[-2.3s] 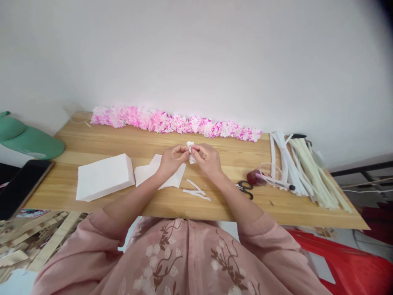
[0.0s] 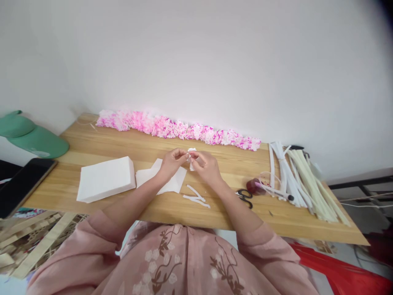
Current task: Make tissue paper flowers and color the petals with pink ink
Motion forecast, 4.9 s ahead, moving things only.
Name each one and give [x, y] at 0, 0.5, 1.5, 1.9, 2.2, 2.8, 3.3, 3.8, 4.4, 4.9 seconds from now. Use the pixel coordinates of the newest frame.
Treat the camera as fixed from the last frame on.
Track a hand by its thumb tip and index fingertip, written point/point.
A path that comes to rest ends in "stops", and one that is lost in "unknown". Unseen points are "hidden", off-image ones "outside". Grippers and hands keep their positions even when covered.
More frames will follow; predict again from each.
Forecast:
right hand: [192, 159]/[188, 154] [195, 157]/[192, 150] [199, 152]/[195, 154] [193, 157]/[189, 156] [193, 156]/[191, 156] [200, 152]/[195, 154] [197, 155]/[193, 155] [197, 153]/[193, 158] [192, 157]/[190, 156] [196, 153]/[193, 156]

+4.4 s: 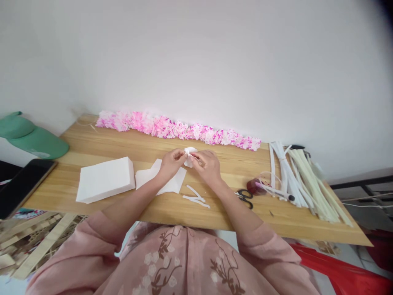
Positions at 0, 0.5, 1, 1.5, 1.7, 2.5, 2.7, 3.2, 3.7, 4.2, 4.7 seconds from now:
left hand: [188, 155]/[186, 158] [187, 154]/[186, 157] [188, 155]/[187, 160] [189, 158]/[190, 161] [187, 155]/[187, 159] [185, 151]/[184, 158] [183, 148]/[185, 155] [188, 155]/[186, 157] [184, 148]/[184, 155] [194, 159]/[194, 164] [183, 147]/[185, 153]
right hand: [191, 157]/[189, 156] [196, 153]/[192, 156] [194, 155]/[191, 159] [194, 155]/[193, 157] [199, 152]/[196, 153] [199, 151]/[194, 154] [192, 156]/[196, 164] [195, 155]/[200, 166] [195, 154]/[193, 158] [198, 151]/[200, 160] [197, 154]/[197, 148]

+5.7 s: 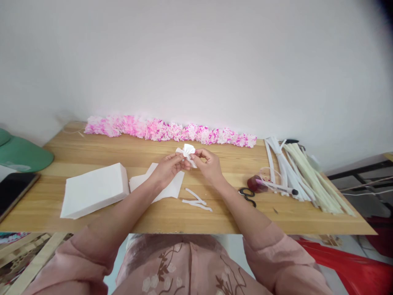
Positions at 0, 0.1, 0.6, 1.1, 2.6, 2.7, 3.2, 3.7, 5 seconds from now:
left hand: [185, 155]/[186, 160] [187, 155]/[187, 160] [182, 154]/[182, 162] [180, 152]/[180, 161] [179, 151]/[176, 154] [181, 152]/[179, 155] [189, 159]/[189, 160] stops

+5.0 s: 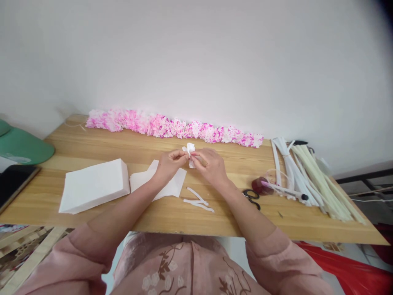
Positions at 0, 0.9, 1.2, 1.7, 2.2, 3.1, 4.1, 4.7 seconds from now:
left hand: [191, 156]/[191, 157] [192, 158]/[190, 159] [191, 158]/[189, 161] [192, 158]/[191, 159] [191, 157]/[189, 159] [189, 153]/[185, 154] [192, 157]/[187, 160] [188, 155]/[183, 149]

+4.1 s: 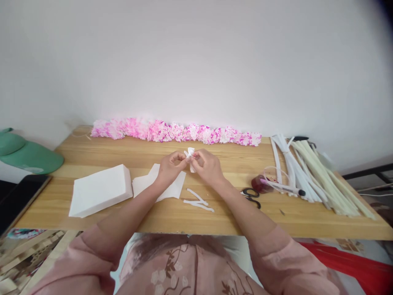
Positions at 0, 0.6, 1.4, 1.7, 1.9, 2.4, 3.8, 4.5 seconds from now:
left hand: [189, 159]/[185, 162] [186, 157]/[181, 152] [186, 159]/[185, 163] [186, 158]/[184, 161] [186, 159]/[183, 154] [183, 155]/[183, 160] stops

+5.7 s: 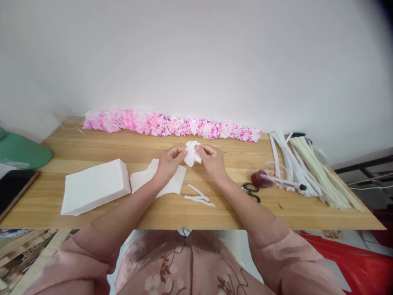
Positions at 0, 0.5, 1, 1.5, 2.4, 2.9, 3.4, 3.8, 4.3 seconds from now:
white tissue paper flower: [192, 152] [186, 147] [187, 147] [185, 147] [184, 145] [190, 151] stops
left hand: [189, 151]/[188, 155] [179, 144]/[181, 150] [186, 151]/[184, 143] [182, 148]/[176, 137] [179, 150]/[179, 151] [189, 152]/[187, 154] [187, 150]/[186, 151] [190, 152]/[187, 153] [187, 155]/[190, 153]
right hand: [196, 146]/[197, 156] [188, 154]/[190, 152] [192, 151]/[193, 157] [199, 142]/[191, 148] [189, 155]/[187, 154] [190, 152]/[189, 154] [196, 149]/[193, 152] [194, 151]/[194, 144] [194, 152]/[190, 151]

